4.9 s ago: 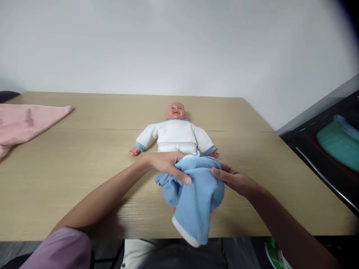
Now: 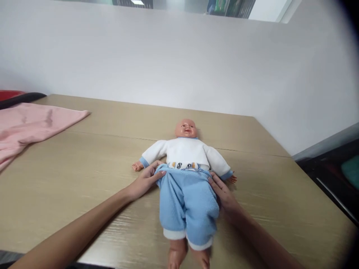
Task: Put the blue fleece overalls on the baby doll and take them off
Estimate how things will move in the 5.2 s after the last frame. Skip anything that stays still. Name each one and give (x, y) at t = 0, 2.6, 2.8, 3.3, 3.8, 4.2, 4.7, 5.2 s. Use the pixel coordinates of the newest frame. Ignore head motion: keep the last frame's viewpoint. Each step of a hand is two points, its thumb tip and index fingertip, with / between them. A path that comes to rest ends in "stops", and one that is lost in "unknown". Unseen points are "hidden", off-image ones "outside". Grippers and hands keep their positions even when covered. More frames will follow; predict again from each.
blue fleece overalls: (187, 194) (187, 178) (188, 178) (188, 176) (190, 176) (191, 175) (191, 175) (189, 177)
baby doll in white top: (187, 168) (188, 161) (189, 160) (189, 159) (190, 159) (192, 159) (190, 159) (190, 161)
left hand: (167, 170)/(166, 172) (168, 153)/(167, 156) (173, 150)/(171, 152) (173, 152)/(171, 154) (171, 148)/(171, 149) (169, 149)/(166, 154) (168, 145)/(167, 147) (167, 147)/(167, 147)

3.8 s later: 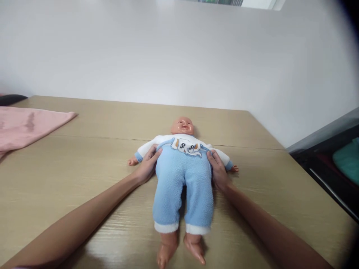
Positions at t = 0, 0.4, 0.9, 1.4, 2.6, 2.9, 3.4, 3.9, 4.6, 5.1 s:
left hand: (163, 149)/(163, 149) (162, 149)/(158, 155) (160, 146)/(160, 148) (158, 147)/(159, 148) (150, 143)/(152, 145) (154, 138)/(153, 141) (164, 138)/(162, 140) unknown
right hand: (208, 151)/(206, 155) (206, 154)/(207, 159) (203, 144)/(206, 145) (159, 142)/(152, 141) (163, 146)/(166, 144) (168, 142)/(171, 141) (175, 138)/(178, 141) (180, 135)/(181, 138) (191, 144)/(195, 147) (219, 167)/(222, 155)

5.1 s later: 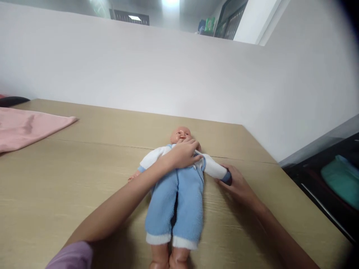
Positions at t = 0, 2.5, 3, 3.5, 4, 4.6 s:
left hand: (201, 157)/(199, 154) (192, 150)/(194, 145) (192, 152)/(195, 148) (193, 151)/(196, 149) (195, 149)/(190, 146) (160, 163)/(157, 167)

